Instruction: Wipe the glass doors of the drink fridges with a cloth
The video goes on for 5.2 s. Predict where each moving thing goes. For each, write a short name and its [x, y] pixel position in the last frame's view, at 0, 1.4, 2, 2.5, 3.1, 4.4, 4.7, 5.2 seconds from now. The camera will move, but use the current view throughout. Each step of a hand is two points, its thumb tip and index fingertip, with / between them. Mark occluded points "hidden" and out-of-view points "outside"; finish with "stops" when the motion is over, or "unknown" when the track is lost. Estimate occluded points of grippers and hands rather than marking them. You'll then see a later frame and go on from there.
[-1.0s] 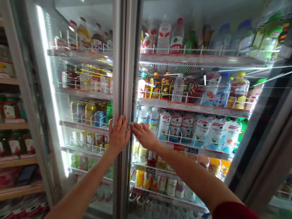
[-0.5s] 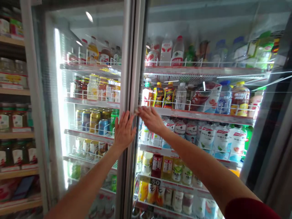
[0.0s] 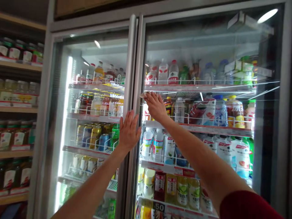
small beige cloth: [143, 96] [237, 96] [226, 94] [207, 95] [257, 112] [194, 120] [197, 132] [164, 135]
left hand: [140, 127]/[139, 114] [220, 114]/[223, 102] [226, 101]/[226, 93] [218, 102]/[213, 97] [268, 124]/[260, 113] [198, 130]/[194, 119] [200, 138]/[197, 127] [173, 139]/[167, 130]
right hand: [149, 110]/[143, 102] [240, 107]/[246, 92] [265, 118]/[271, 105] [265, 119]/[272, 106] [265, 120]/[268, 107] [252, 128]/[266, 115] [249, 131]/[262, 118] [247, 133]/[261, 120]

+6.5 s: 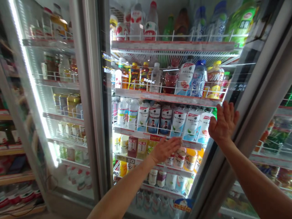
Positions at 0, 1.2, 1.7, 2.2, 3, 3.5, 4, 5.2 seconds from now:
small beige cloth: [179, 145] [122, 113] [165, 110] [168, 93] [174, 60] [185, 69] [200, 84] [113, 74]
left hand: [172, 150]/[179, 146] [128, 119]/[119, 110] [157, 118]/[159, 108] [198, 127]/[190, 123] [176, 70]/[176, 54] [183, 78]/[184, 66] [188, 88]/[195, 79] [126, 81]/[121, 72]
right hand: [211, 118]/[219, 104] [219, 116]/[221, 104] unknown

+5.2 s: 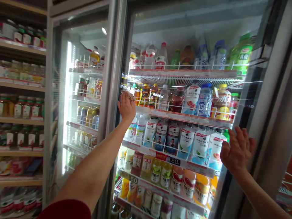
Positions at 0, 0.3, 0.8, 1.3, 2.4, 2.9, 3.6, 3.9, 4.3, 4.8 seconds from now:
small beige cloth: [128, 96] [186, 113] [224, 111] [247, 108] [143, 95] [129, 108] [170, 135] [135, 120] [137, 120] [150, 110]
left hand: [138, 101]/[135, 94] [178, 121]/[185, 113] [212, 117]/[225, 111] [235, 110]/[247, 103] [148, 103]/[146, 94] [138, 114]/[134, 105] [164, 142]/[170, 136] [141, 129]/[137, 120] [144, 131]/[142, 121] [153, 118]/[151, 108]

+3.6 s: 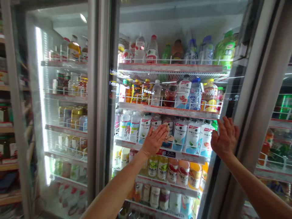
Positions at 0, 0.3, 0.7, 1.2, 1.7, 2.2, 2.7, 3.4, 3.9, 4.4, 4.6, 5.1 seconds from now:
small beige cloth: [166, 130] [129, 118] [131, 118] [144, 106] [159, 104] [171, 101] [189, 81] [209, 62] [166, 63] [139, 75] [157, 82] [205, 105]
left hand: [160, 138]/[165, 131] [136, 127]/[132, 118] [139, 128]/[137, 118] [147, 115]/[145, 104] [157, 111]/[159, 101] [169, 106]/[166, 93] [146, 104]/[140, 95] [146, 109]/[140, 98] [124, 107]/[121, 96] [122, 109]/[120, 98] [122, 110]/[120, 99] [123, 121]/[120, 110]
right hand: [213, 131]/[218, 119] [212, 131]/[218, 119] [212, 131]/[218, 119] [214, 130]/[218, 119] [214, 131]/[218, 120] [204, 127]/[208, 114] [194, 92]/[193, 81] [204, 74]/[206, 63] [164, 75]/[162, 66] [143, 83]/[141, 73] [161, 92]/[159, 82] [188, 115]/[190, 104]

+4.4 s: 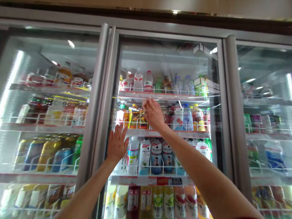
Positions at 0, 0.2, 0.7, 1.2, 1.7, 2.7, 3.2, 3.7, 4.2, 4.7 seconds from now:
small beige cloth: [146, 105] [162, 111] [203, 128] [201, 144] [198, 162] [137, 206] outside [162, 185] [188, 165] [207, 163]
left hand: [128, 138]/[127, 127] [127, 139]/[127, 128] [128, 151]/[127, 140] [130, 161]/[128, 150] [130, 163]/[129, 152] [114, 215]/[118, 194] outside/[102, 204] outside/[135, 198] [159, 214]/[161, 194] [180, 210]/[179, 191]
right hand: [149, 111]/[147, 102] [166, 119]/[164, 111] [192, 137]/[191, 128] unknown

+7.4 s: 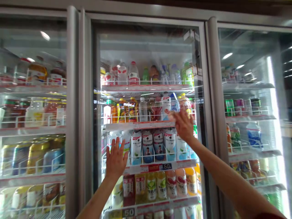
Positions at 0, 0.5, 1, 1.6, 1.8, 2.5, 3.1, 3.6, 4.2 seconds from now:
small beige cloth: [172, 116] [188, 101] [178, 99] [114, 133] [113, 109] [97, 136] [188, 81] [193, 91] [132, 115]
left hand: [125, 151]/[124, 141] [124, 153]/[123, 142] [123, 154]/[123, 142] [101, 169]/[102, 155] [89, 173]/[90, 158] [98, 158]/[96, 145] [121, 138]/[118, 127] stops
right hand: [175, 122]/[173, 113] [178, 110]/[179, 101] [168, 111]/[170, 101] [125, 134]/[116, 126] [116, 123]/[109, 115] [109, 126]/[99, 121] [178, 90]/[179, 82] [183, 97]/[185, 88] [145, 115]/[138, 107]

